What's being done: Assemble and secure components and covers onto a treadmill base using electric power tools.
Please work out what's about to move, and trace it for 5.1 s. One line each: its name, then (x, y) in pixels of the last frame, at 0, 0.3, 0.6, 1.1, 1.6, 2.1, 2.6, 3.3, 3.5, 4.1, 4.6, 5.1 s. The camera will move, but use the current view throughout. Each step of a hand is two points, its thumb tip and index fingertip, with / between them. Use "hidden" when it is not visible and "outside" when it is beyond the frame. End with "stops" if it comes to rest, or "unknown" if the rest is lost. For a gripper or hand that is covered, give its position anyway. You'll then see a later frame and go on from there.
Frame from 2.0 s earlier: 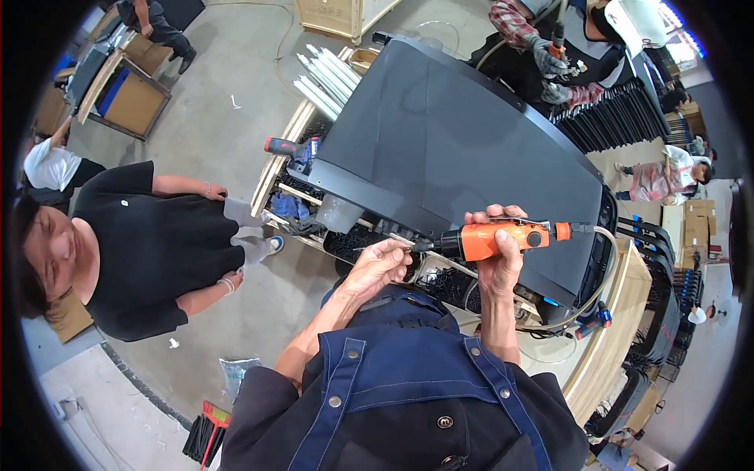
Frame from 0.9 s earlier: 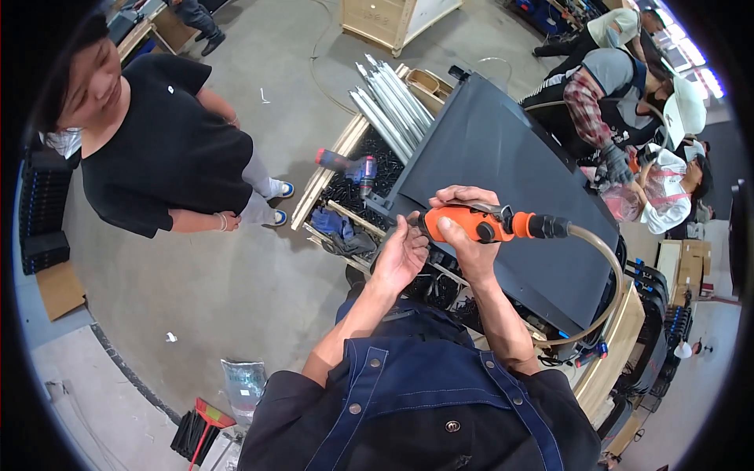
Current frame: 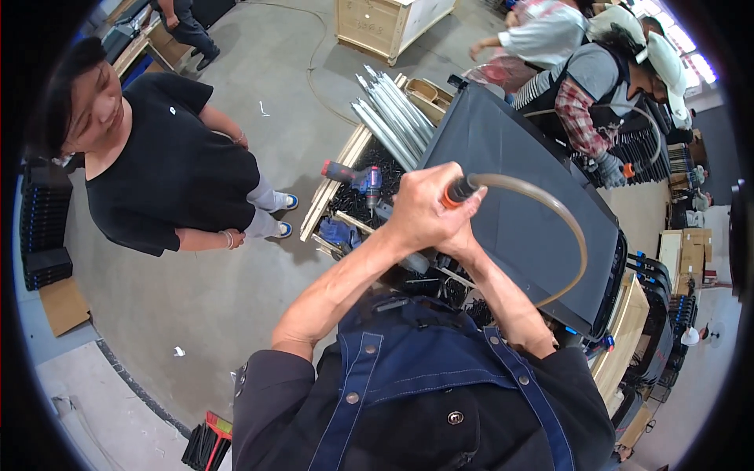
orange pneumatic screwdriver: (451, 197) (498, 239) (531, 345) (558, 373) (538, 336) (547, 343) (547, 343) (547, 343) hidden hidden hidden hidden
metal roller with black pulley: hidden hidden hidden hidden (575, 402) (575, 402) (575, 402) (575, 399) (589, 407) (660, 389) (672, 365) (654, 347)
left hand: (476, 194)/(457, 193) (481, 198)/(477, 180) (519, 289)/(515, 286) (554, 304)/(557, 298) (556, 297)/(556, 294) (555, 290)/(552, 284) (542, 308)/(542, 290) (513, 374)/(503, 370) (533, 379)/(525, 375) (653, 368)/(653, 360) (625, 370)/(618, 358) (603, 354)/(596, 346)
right hand: (404, 214)/(413, 191) (464, 238)/(482, 210) (525, 335)/(537, 340) (556, 367)/(559, 370) (539, 341)/(540, 341) (572, 400)/(567, 391) (545, 395)/(543, 395) (552, 391)/(547, 392) (561, 399)/(557, 401) (593, 389)/(594, 386) (583, 305)/(576, 305) (600, 322)/(597, 319)

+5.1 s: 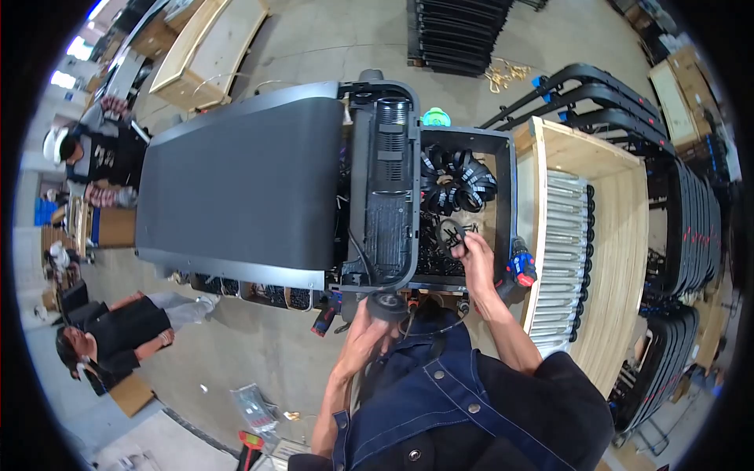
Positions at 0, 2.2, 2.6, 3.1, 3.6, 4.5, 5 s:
metal roller with black pulley: (384, 312) (306, 62) (273, 181) (290, 192) (307, 153) (329, 162) (338, 161)
left hand: (383, 317)/(387, 299) (309, 81)/(302, 78) (307, 268)/(302, 271) (328, 272)/(323, 271) (329, 278)/(325, 278) (359, 279)/(353, 283) (357, 277)/(344, 278)
right hand: (466, 239)/(459, 235) (349, 33)/(360, 54) (280, 76)/(310, 81) (299, 68)/(326, 77) (306, 78)/(329, 87) (379, 69)/(390, 82) (391, 75)/(395, 81)

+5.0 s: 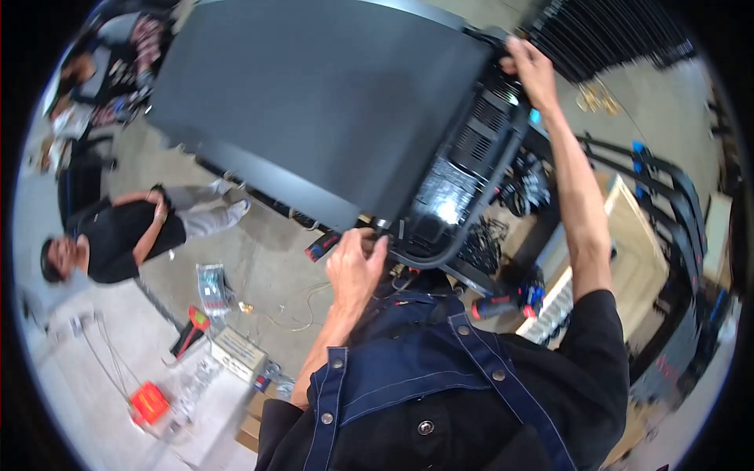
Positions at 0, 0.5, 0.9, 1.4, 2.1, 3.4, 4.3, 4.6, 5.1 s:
metal roller with black pulley: (442, 135) (425, 129) (429, 128) (434, 133) (433, 136) (425, 132) stops
blue cordless drill with long bit: (518, 299) (518, 299) (518, 299) (518, 299) (518, 299) (518, 299) (455, 339) (455, 331) (461, 333)
left hand: (380, 240)/(365, 235) (378, 235)/(362, 235) (372, 239)/(363, 231) (383, 227)/(388, 227) (372, 226)/(376, 223) stops
right hand: (514, 46)/(510, 52) (459, 244)/(460, 233) (476, 237)/(478, 236) (415, 258)/(420, 254) (398, 252)/(400, 247) (415, 260)/(423, 250) (430, 339)/(451, 324) (426, 332)/(442, 313) (429, 332)/(444, 312)

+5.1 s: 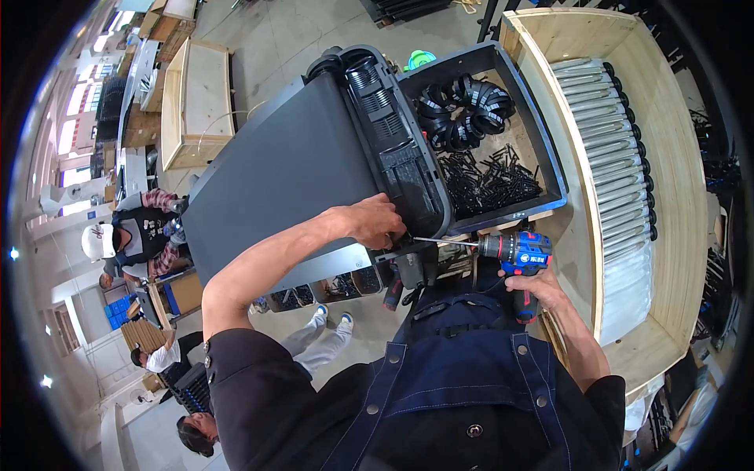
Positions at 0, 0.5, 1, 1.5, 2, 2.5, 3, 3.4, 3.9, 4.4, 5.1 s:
blue cordless drill with long bit: (522, 258) (522, 233) (518, 227) (511, 213) (508, 211) (562, 199) (560, 190) (552, 195) stops
left hand: (386, 247)/(390, 241) (385, 247)/(390, 240) (388, 247)/(397, 233) (340, 201)/(332, 186) (322, 240)/(310, 229) (321, 242)/(309, 232) (329, 240)/(315, 230) (324, 256)/(310, 239) (283, 280)/(268, 262) (262, 281)/(253, 268) (264, 284)/(256, 269)
right hand: (507, 284)/(508, 257) (515, 264)/(512, 250) (512, 256)/(509, 239) (510, 244)/(504, 226) (507, 242)/(501, 220) (545, 202)/(553, 187) (553, 205)/(571, 191) (516, 263)/(529, 253) (360, 294)/(368, 284) (352, 246)/(355, 245) (384, 252)/(380, 252)

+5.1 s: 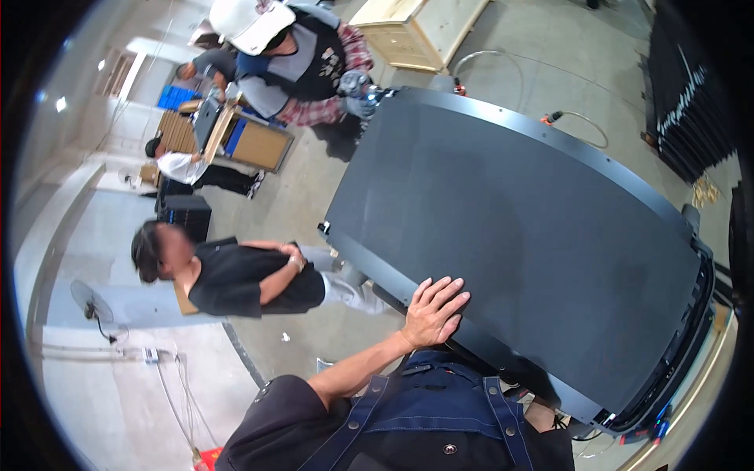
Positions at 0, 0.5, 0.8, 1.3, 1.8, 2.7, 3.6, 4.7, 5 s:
black treadmill base: (512, 247) (512, 247) (512, 247) (512, 247) (512, 247) (504, 255) (613, 214) (561, 256) (561, 256)
black L-shaped bracket: hidden hidden hidden hidden hidden hidden hidden (586, 323) (583, 303)
left hand: (456, 315)/(465, 293) (459, 311)/(466, 289) (463, 312)/(469, 290) (457, 325)/(460, 290) (445, 293)/(460, 284) (414, 334)/(427, 332) (571, 19)/(521, 10) (485, 253)/(488, 224) (460, 282)/(460, 255)
right hand: (546, 361)/(538, 352) (535, 325)/(527, 313) (551, 336)/(542, 326) (562, 324)/(554, 313) (570, 328)/(564, 314) (568, 383)/(567, 373) (554, 288)/(549, 280) (560, 367)/(593, 357) (503, 401)/(524, 391)

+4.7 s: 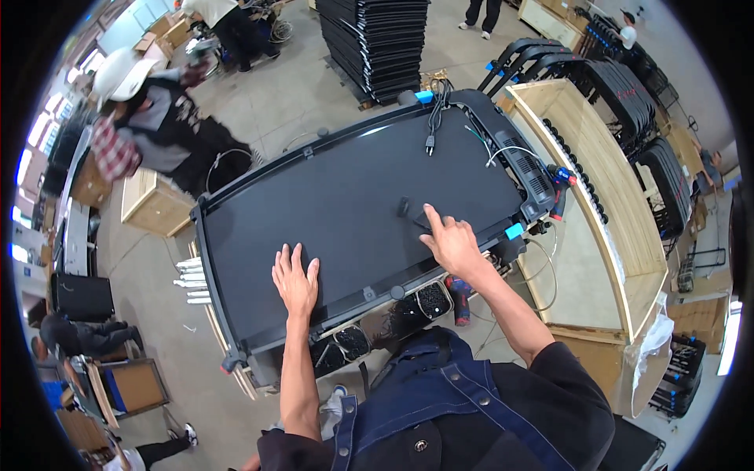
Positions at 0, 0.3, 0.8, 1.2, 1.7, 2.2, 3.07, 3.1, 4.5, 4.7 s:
blue cordless drill with short bit: (459, 296) (459, 296) (465, 292) (517, 289) (513, 283) (515, 268) (514, 248) (515, 245) (549, 247) (551, 242)
black L-shaped bracket: (422, 224) (417, 215) (417, 215) (417, 215) (417, 215) (417, 215) (417, 215) (417, 215) (469, 237) (464, 242)
black L-shaped bracket: (404, 210) (387, 206) stops
left hand: (313, 261)/(296, 246) (320, 293)/(302, 279) (436, 318)/(431, 310) (434, 308)/(430, 302) (432, 309)/(427, 306) (449, 294)/(452, 287) (457, 258)/(458, 255) (458, 254)/(457, 251) (469, 237)/(464, 239) (467, 245)/(460, 249)
right hand: (426, 241)/(430, 211) (457, 316)/(458, 296) (459, 299)/(472, 281) (537, 302)/(510, 295) (516, 303)/(511, 295) (519, 290)/(505, 277) (517, 273)/(503, 259) (517, 271)/(502, 257) (545, 263)/(538, 246) (548, 259)/(541, 242)

